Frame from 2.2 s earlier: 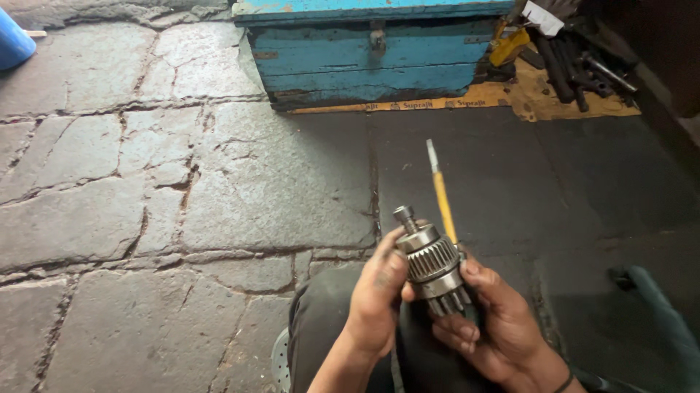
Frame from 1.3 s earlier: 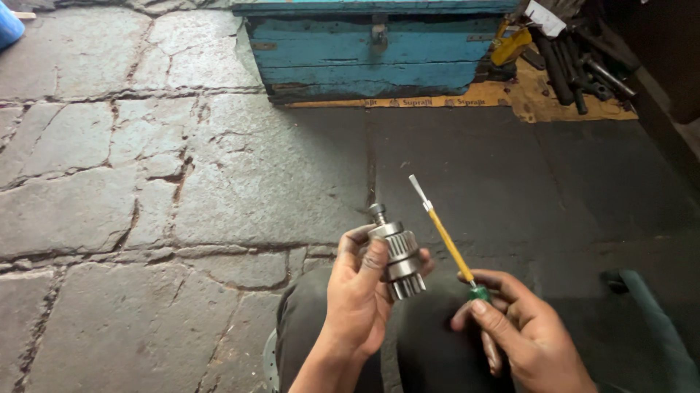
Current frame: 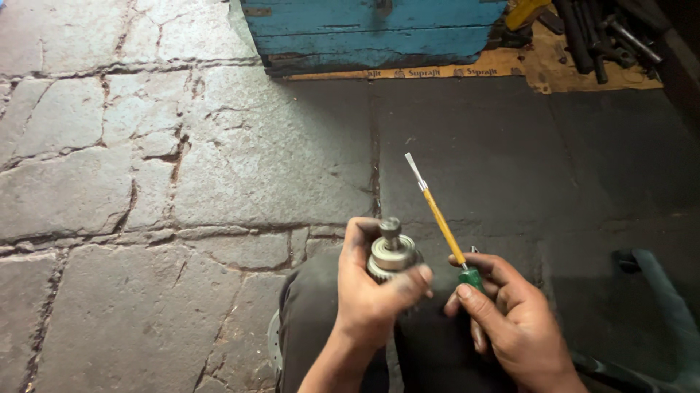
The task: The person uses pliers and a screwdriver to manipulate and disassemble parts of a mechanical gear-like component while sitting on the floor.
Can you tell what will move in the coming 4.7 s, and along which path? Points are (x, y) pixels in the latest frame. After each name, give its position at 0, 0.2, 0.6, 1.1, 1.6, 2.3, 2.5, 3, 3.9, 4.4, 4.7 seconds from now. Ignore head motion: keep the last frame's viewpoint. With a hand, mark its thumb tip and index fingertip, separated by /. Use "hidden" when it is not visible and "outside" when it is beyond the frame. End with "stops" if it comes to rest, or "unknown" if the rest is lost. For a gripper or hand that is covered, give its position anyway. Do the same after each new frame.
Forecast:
metal starter gear assembly: (394, 260) (392, 260) (408, 277) (404, 274) (401, 270) (403, 275) (403, 274) (405, 272) (407, 279) (419, 313) (415, 308)
yellow screwdriver with green handle: (455, 251) (459, 249) (462, 248) (461, 250) (491, 311) (484, 313) (485, 314) (486, 315) (481, 326) (513, 319) (526, 353)
left hand: (426, 267)/(394, 230) (348, 216)/(393, 191) (370, 222)/(418, 206) (382, 217)/(409, 230) (386, 216)/(410, 232) (389, 217)/(417, 238) (390, 216)/(420, 238) (392, 217)/(420, 236) (396, 220)/(422, 243) (416, 256)/(435, 282) (404, 250)/(424, 276)
right hand: (462, 288)/(453, 264) (464, 285)/(456, 260) (465, 284)/(460, 258) (466, 293)/(458, 264) (521, 362)/(515, 313) outside/(513, 353) outside/(514, 346) (525, 382)/(510, 337) (499, 375)/(501, 332) (536, 370)/(536, 320) outside/(545, 369)

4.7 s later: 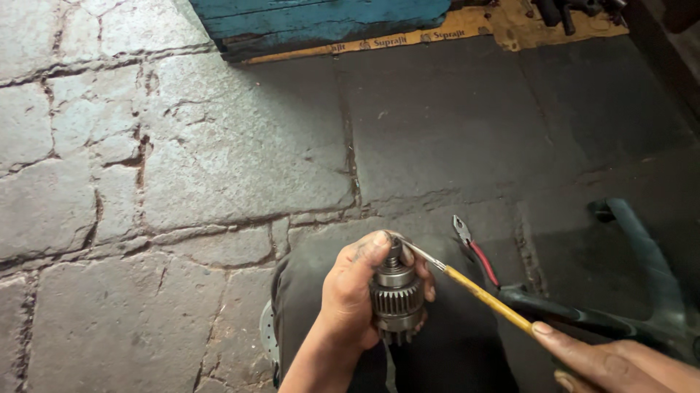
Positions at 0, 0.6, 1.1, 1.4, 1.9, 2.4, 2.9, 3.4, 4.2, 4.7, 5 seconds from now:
metal starter gear assembly: (397, 295) (393, 289) (397, 286) (398, 286) (398, 285) (395, 285) (394, 287) (393, 286) (384, 294) (380, 304) (381, 305)
yellow screwdriver with green handle: (513, 318) (496, 308) (493, 310) (487, 310) (485, 309) (482, 308) (484, 310) (482, 305) (483, 303) (482, 307) (480, 308)
left hand: (379, 238)/(404, 260) (373, 230)/(397, 253) (380, 228)/(405, 251) (381, 226)/(411, 252) (380, 226)/(406, 251) (381, 227)/(406, 253) (380, 229)/(403, 253) (380, 229)/(403, 253) (372, 232)/(398, 259) (373, 241)/(397, 272) (345, 222)/(394, 275)
right hand: (558, 374)/(532, 331) (548, 360)/(538, 332) (535, 371)/(519, 322) (519, 358)/(510, 320) (520, 363)/(511, 320) (522, 367)/(511, 318) (523, 364)/(509, 316) (514, 357)/(509, 312) (520, 350)/(501, 311) (517, 351)/(501, 315) (513, 349)/(498, 314)

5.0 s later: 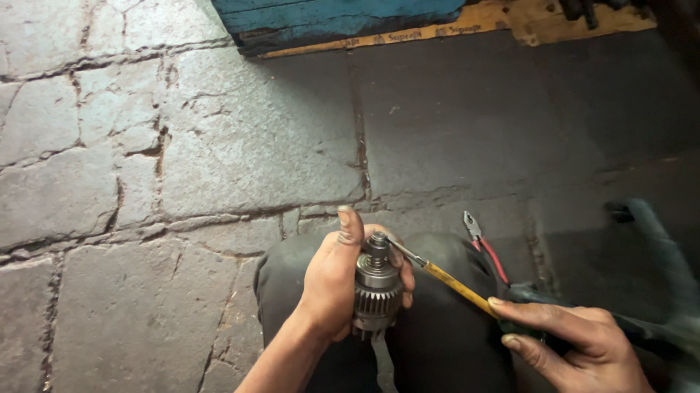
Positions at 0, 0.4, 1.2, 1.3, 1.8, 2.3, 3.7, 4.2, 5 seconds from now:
yellow screwdriver with green handle: (480, 302) (473, 297) (472, 290) (473, 288) (475, 283) (472, 283) (456, 282) (477, 232) (429, 227)
left hand: (345, 210)/(392, 265) (372, 220)/(390, 262) (371, 218)/(387, 261) (370, 218)/(386, 260) (371, 218)/(389, 262) (373, 219)/(385, 263) (370, 225)/(401, 234) (352, 221)/(404, 273) (350, 223)/(407, 264)
right hand: (512, 344)/(498, 308) (499, 336)/(486, 301) (500, 329)/(487, 293) (501, 326)/(486, 292) (501, 320)/(488, 285) (507, 306)/(478, 279) (478, 317)/(474, 277) (487, 265)/(487, 235) (469, 243)/(465, 232)

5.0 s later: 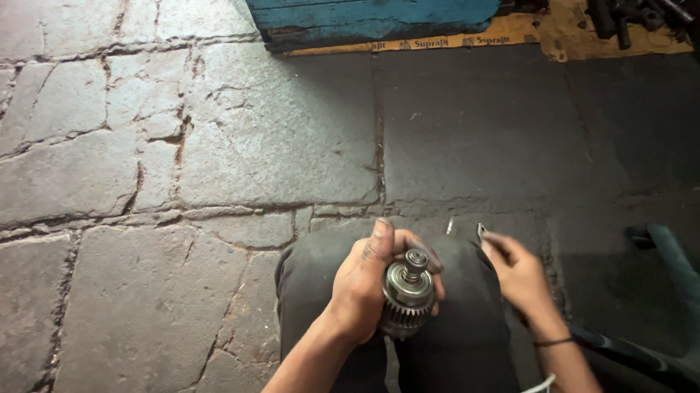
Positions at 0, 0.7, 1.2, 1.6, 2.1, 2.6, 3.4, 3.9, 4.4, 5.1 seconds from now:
metal starter gear assembly: (408, 295) (417, 287) (423, 287) (422, 292) (422, 286) (422, 288) (420, 284) (402, 284) (427, 242) (415, 223)
yellow screwdriver with green handle: (448, 231) (448, 231) (448, 231) (448, 231) (448, 231) (448, 231) (448, 231) (448, 231) (448, 231) (520, 197)
left hand: (380, 219)/(432, 264) (390, 225)/(429, 225) (399, 232)/(429, 222) (403, 230)/(433, 225) (404, 224)/(432, 220) (400, 226)/(432, 222) (398, 222)/(430, 218) (399, 256)/(413, 248) (418, 224)/(420, 203) (459, 236)/(404, 171)
right hand: (486, 250)/(483, 240) (413, 271)/(424, 252) (403, 297)/(414, 240) (432, 280)/(429, 241) (434, 272)/(445, 240) (423, 282)/(433, 234) (430, 287)/(431, 225) (546, 208)/(541, 211) (437, 266)/(440, 248) (522, 230)/(543, 190)

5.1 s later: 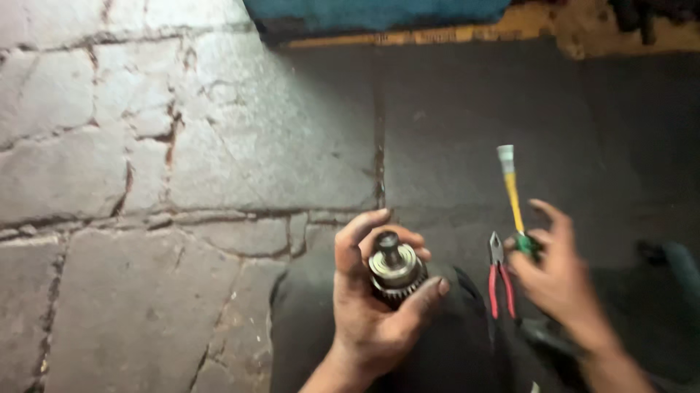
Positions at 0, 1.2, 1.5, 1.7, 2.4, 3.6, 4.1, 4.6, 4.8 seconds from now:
metal starter gear assembly: (396, 271) (379, 300) (391, 295) (392, 295) (392, 299) (399, 302) stops
yellow screwdriver with green handle: (518, 224) (628, 324) (639, 329) (640, 329) (642, 330) (636, 340) (631, 339) (636, 342) (629, 336)
left hand: (443, 286)/(385, 216) (410, 287)/(390, 261) (406, 291)/(400, 262) (409, 295)/(403, 266) (410, 295)/(398, 264) (409, 299)/(399, 273) (411, 300)/(402, 276) (413, 303)/(401, 275) (406, 300)/(397, 276)
right hand: (521, 256)/(544, 214) (664, 378)/(650, 338) (657, 379)/(644, 339) (655, 378)/(642, 338) (657, 375)/(644, 337) (651, 378)/(643, 344) (647, 379)/(642, 345) (647, 378)/(641, 346) (638, 373)/(633, 342)

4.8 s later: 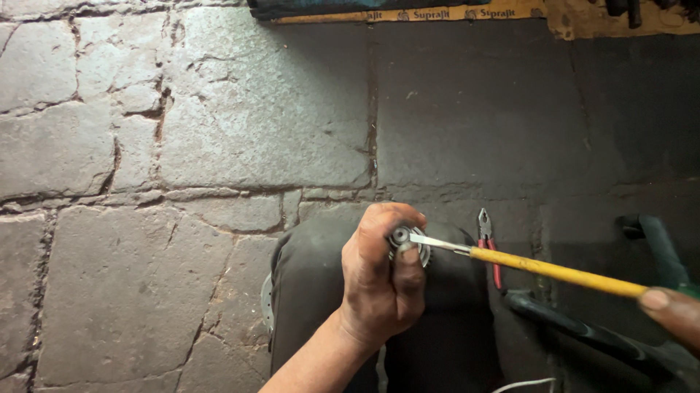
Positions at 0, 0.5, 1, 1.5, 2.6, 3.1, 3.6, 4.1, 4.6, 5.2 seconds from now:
metal starter gear assembly: (407, 245) (397, 250) (413, 263) (401, 256) (412, 247) (406, 220) (402, 220) (394, 206) (390, 202) (360, 226)
yellow screwdriver with green handle: (608, 286) (553, 279) (512, 273) (589, 300) (516, 247) (655, 183) (471, 227) (523, 207) (469, 209) (426, 194)
left hand: (413, 242)/(405, 220) (363, 220)/(407, 222) (396, 227)/(430, 233) (358, 228)/(427, 239) (459, 252)/(422, 185) (436, 231)/(371, 141) (418, 238)/(371, 138) (421, 219)/(398, 152) (433, 197)/(410, 172) (321, 149)/(349, 169)
right hand: (613, 321)/(610, 293) (591, 337)/(577, 299) (556, 328)/(529, 279) (600, 318)/(594, 283) (544, 289)/(545, 241) (535, 272)/(549, 228) (493, 270)/(506, 223) (519, 260)/(533, 217) (474, 263)/(480, 223) (432, 266)/(436, 197)

